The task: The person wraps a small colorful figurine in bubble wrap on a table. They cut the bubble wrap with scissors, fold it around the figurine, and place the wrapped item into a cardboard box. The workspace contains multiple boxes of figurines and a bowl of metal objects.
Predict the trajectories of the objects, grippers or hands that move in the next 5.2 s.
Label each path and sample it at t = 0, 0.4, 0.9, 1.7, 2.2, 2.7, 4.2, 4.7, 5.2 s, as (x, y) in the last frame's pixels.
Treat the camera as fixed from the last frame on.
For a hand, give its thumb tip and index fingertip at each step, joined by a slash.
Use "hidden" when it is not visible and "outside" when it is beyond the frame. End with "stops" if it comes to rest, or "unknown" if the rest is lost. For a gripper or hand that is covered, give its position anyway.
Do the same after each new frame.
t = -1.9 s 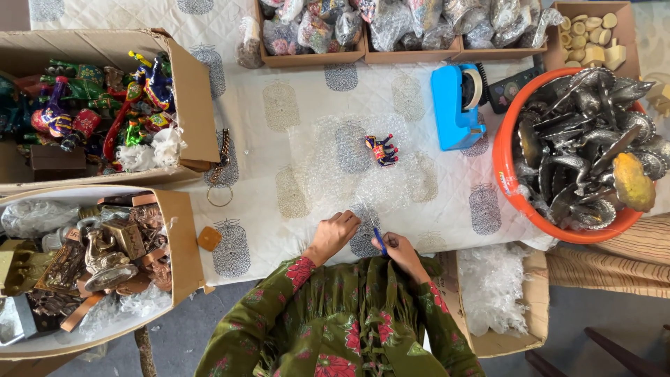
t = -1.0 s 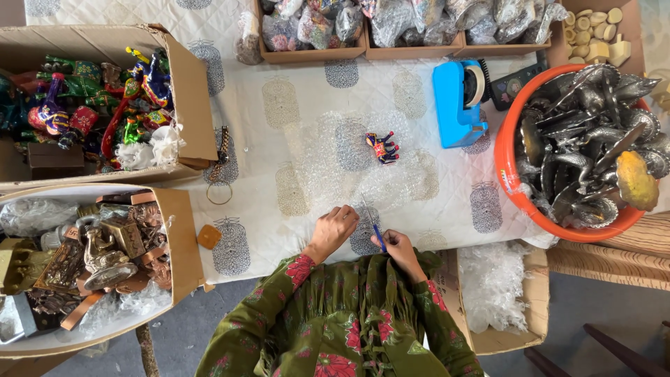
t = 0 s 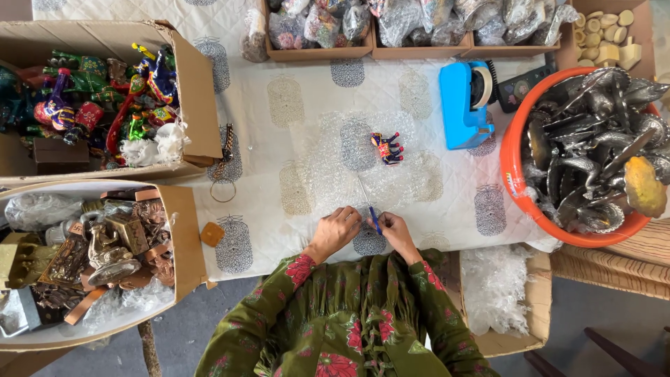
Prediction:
blue-handled scissors: (372, 213) (371, 208) (367, 199) (362, 191) (362, 193) (366, 198) (354, 175) (353, 173) (350, 160)
left hand: (358, 224)/(356, 220) (356, 224)/(354, 221) (356, 225)/(353, 221) (352, 223)/(349, 221) (351, 223)/(348, 220) (338, 207)/(333, 203) (345, 188)/(321, 148) stops
right hand: (371, 220)/(381, 229) (368, 213)/(380, 225) (363, 204)/(377, 215) (359, 197)/(373, 209) (358, 201)/(371, 212) (363, 202)/(372, 213) (350, 182)/(364, 195) (349, 179)/(362, 192) (346, 166)/(360, 179)

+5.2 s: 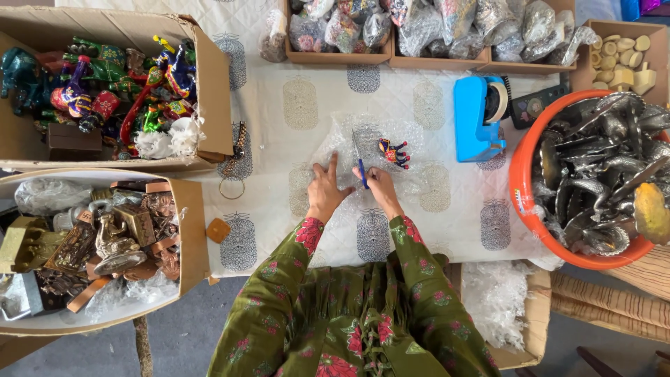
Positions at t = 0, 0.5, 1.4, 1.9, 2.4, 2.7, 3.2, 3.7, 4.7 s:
blue-handled scissors: (360, 164) (361, 162) (357, 145) (357, 140) (385, 212) (417, 215) (389, 223) stops
clear bubble wrap sheet: (377, 160) (378, 159) (377, 154) (397, 146) stops
clear bubble wrap offcut: hidden hidden hidden (330, 161) (304, 231) (345, 218) (381, 250) (457, 245) hidden
left hand: (354, 192)/(332, 151) (356, 190)/(333, 149) (354, 189)/(333, 147) (348, 203)/(329, 161) (304, 251)/(294, 240) (323, 208)/(332, 201) (366, 244)/(367, 232) (345, 216)/(347, 210) (334, 223)/(311, 189)
right hand: (356, 170)/(369, 184) (356, 170)/(369, 183) (351, 152)/(363, 166) (351, 149)/(365, 161) (392, 230)/(401, 222) (423, 231)/(430, 228) (404, 231)/(407, 227) (452, 248)/(468, 248) (473, 215)/(511, 213)

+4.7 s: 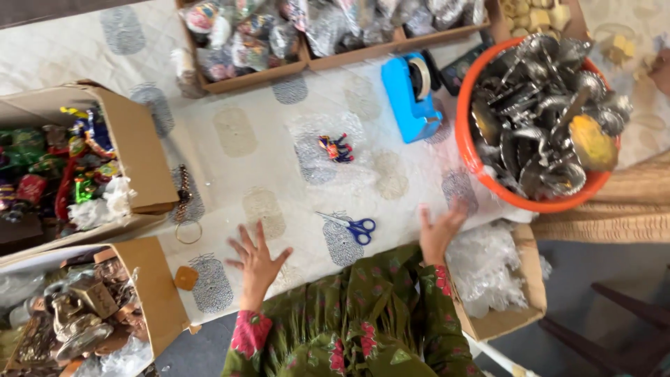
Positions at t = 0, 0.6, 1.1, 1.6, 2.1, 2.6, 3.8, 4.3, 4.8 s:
left hand: (290, 248)/(260, 221) (300, 260)/(255, 227) (297, 260)/(251, 226) (298, 260)/(252, 227) (299, 261)/(252, 227) stops
right hand: (422, 206)/(457, 196) (378, 228)/(418, 193) (377, 225)/(416, 191) (377, 227)/(417, 194) (379, 225)/(419, 192) (380, 233)/(420, 199) (378, 229)/(416, 197) (393, 214)/(417, 191) (360, 186)/(361, 176)

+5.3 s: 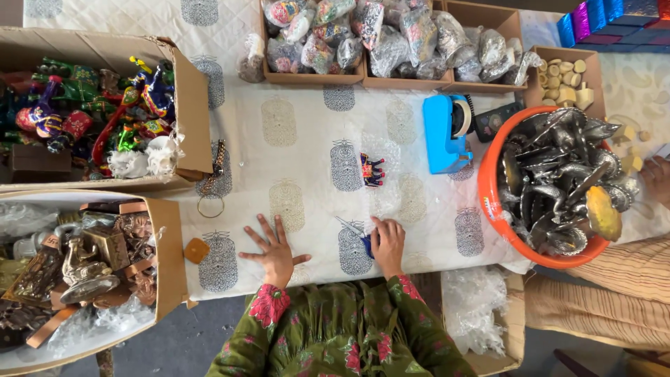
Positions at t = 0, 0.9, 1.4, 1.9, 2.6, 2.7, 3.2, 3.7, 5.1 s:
small colorful elephant figurine: (372, 171) (372, 171) (372, 171) (370, 172) (368, 209) (369, 208) (380, 203) (383, 206) (374, 210)
clear bubble wrap sheet: (380, 178) (368, 176) (369, 179) (355, 173) (355, 173) (355, 173) (355, 173) (355, 173) (383, 202)
left hand: (312, 258)/(275, 216) (310, 256)/(275, 214) (313, 258)/(277, 216) (313, 260)/(277, 218) (336, 217)/(330, 189) (336, 218)/(329, 190) (333, 208)/(325, 188) (326, 229)/(311, 198) (348, 231)/(350, 210)
right hand: (374, 230)/(373, 217) (373, 224)/(372, 213) (368, 229)/(371, 217) (360, 180)/(382, 158) (369, 221)/(371, 202) (370, 220)/(371, 200) (371, 219)/(373, 199) (374, 218)/(377, 199) (368, 216)/(369, 196)

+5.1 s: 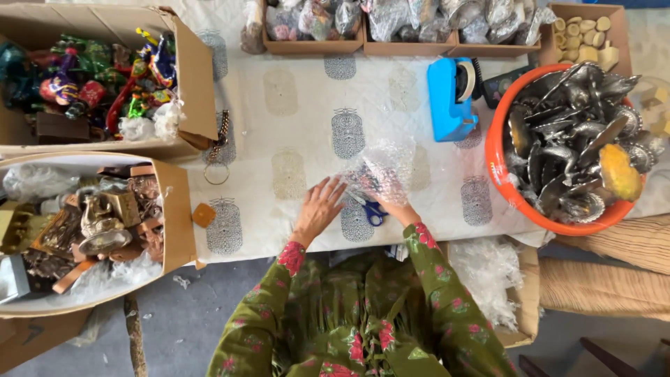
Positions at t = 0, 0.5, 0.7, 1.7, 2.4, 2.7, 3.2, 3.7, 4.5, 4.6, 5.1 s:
small colorful elephant figurine: (366, 179) (365, 183) (365, 186) (358, 186) (355, 171) (354, 167) (351, 164) (351, 156) (351, 157) (352, 156) (355, 167)
clear bubble wrap sheet: (379, 173) (363, 181) (359, 185) (357, 171) (354, 155) (350, 157) (348, 150) (346, 147) (347, 145) (348, 142) (357, 142)
left hand: (343, 203)/(344, 181) (332, 198)/(327, 173) (331, 198)/(326, 173) (346, 181)/(343, 185) (342, 194)/(336, 170) (341, 197)/(338, 183) (340, 202)/(340, 190) (337, 197)/(339, 187) (334, 189)/(332, 188) (334, 187)/(332, 186) (340, 182)/(338, 181)
right hand: (365, 189)/(367, 169) (367, 192)/(368, 176) (364, 190)/(368, 177) (367, 202)/(370, 179) (363, 180)/(362, 169) (363, 174)/(361, 163) (364, 173)/(363, 162) (361, 167)/(359, 154) (358, 168)/(357, 154) (358, 167)/(357, 154) (374, 185)/(375, 171)

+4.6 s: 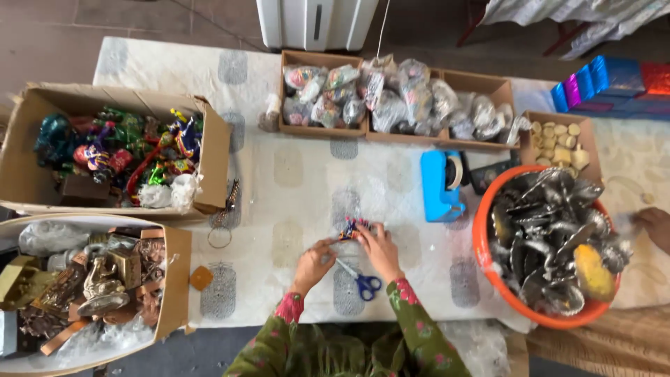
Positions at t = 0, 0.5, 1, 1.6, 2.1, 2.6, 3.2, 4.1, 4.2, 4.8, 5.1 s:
small colorful elephant figurine: (354, 228) (356, 240) (356, 240) (356, 240) (356, 240) (347, 245) (352, 250) (354, 243) (353, 245) stops
clear bubble wrap sheet: (351, 215) (355, 215) (348, 221) (349, 225) (364, 249) (349, 252) (353, 248) (353, 231) (351, 234) (348, 223) (349, 225)
left hand: (335, 255)/(333, 253) (341, 251)/(339, 250) (325, 272)/(323, 266) (325, 275)/(325, 258) (312, 279)/(313, 265) (313, 283)/(311, 265) (320, 275)/(327, 259) (319, 272)/(324, 259) stops
right hand: (359, 238)/(359, 224) (373, 256)/(375, 242) (380, 263)/(380, 254) (363, 277)/(369, 258) (355, 274)/(358, 255) (347, 275)/(351, 243) (358, 273)/(350, 247) (355, 265)/(348, 245) (353, 265)/(348, 246) (356, 262)/(348, 245) (355, 259)/(349, 250)

